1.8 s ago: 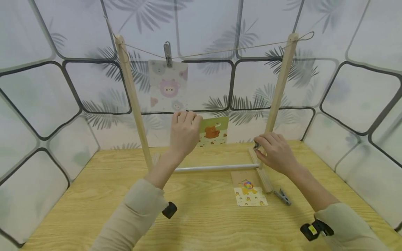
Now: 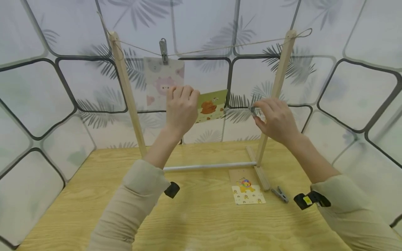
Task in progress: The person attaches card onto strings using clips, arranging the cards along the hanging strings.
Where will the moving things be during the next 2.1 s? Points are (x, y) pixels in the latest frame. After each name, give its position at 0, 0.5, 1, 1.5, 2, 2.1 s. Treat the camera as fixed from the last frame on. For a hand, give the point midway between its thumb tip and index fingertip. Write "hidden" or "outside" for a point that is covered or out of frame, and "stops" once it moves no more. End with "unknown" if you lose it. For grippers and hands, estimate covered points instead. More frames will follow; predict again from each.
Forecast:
green bear card: (210, 106) (210, 100) (210, 96) (210, 91) (209, 87) (209, 87)
gray clothespin clip: (253, 110) (251, 99) (247, 89) (244, 75) (237, 62) (235, 60)
left hand: (194, 94) (193, 87) (193, 82) (193, 76) (194, 69) (194, 69)
right hand: (255, 111) (253, 98) (251, 87) (248, 73) (242, 60) (239, 58)

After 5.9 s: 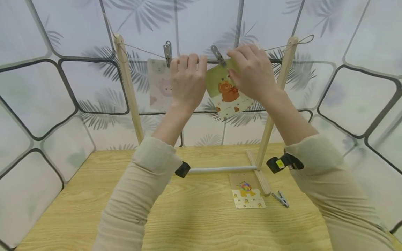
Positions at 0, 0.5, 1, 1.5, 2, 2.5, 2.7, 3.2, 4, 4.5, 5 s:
green bear card: (228, 89) (223, 85) (220, 88) stops
left hand: (198, 63) (199, 74) (203, 86) (202, 106) (205, 125) (212, 141) (215, 147) (220, 158) (227, 171) (231, 176) (234, 179)
right hand: (229, 62) (236, 75) (241, 85) (247, 100) (261, 117) (273, 141) (276, 148) (278, 160) (279, 177) (277, 186) (274, 193)

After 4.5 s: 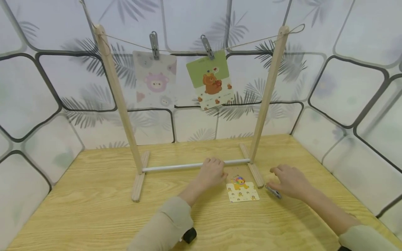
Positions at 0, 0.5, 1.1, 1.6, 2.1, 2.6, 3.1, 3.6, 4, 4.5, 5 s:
tan lion card: (241, 183) (241, 183) (242, 184) (243, 185) (244, 186) (241, 186) (240, 186) (238, 181) (238, 179) (236, 171) (243, 156)
gray clothespin clip: (274, 191) (272, 186) (270, 185) (269, 184) (269, 185) (271, 183) (272, 178) (274, 168) (277, 164) (280, 160) (283, 155)
left hand: (224, 170) (228, 173) (230, 175) (231, 175) (231, 175) (227, 172) (231, 170) (230, 166) (227, 163) (229, 159) (233, 144)
right hand: (269, 178) (267, 185) (267, 186) (267, 185) (268, 185) (269, 184) (270, 177) (271, 169) (273, 164) (274, 160) (276, 153)

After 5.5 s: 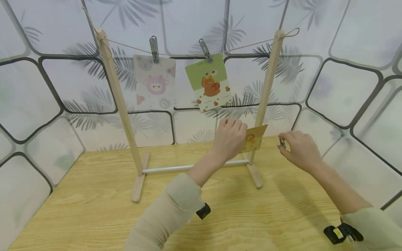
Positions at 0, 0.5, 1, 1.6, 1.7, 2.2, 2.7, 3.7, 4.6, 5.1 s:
tan lion card: (251, 139) (255, 129) (257, 118) (259, 101) (260, 98) (261, 90) (260, 81) (248, 70) stops
gray clothespin clip: (283, 142) (285, 132) (287, 125) (283, 108) (284, 104) (283, 92) (284, 78) (275, 51) (263, 45) (259, 47)
left hand: (240, 130) (241, 121) (242, 110) (243, 91) (242, 89) (242, 83) (239, 74) (231, 65) (231, 64) (234, 63)
right hand: (279, 142) (282, 132) (284, 124) (283, 106) (284, 103) (284, 90) (286, 77) (281, 50) (267, 41) (262, 42)

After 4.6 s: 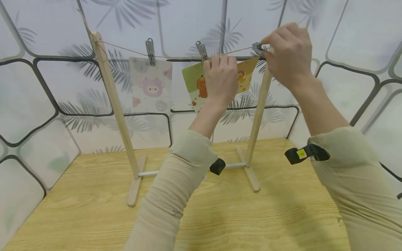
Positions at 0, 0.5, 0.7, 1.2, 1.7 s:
right hand: (264, 45) (259, 46) (258, 46) (259, 47) (256, 49)

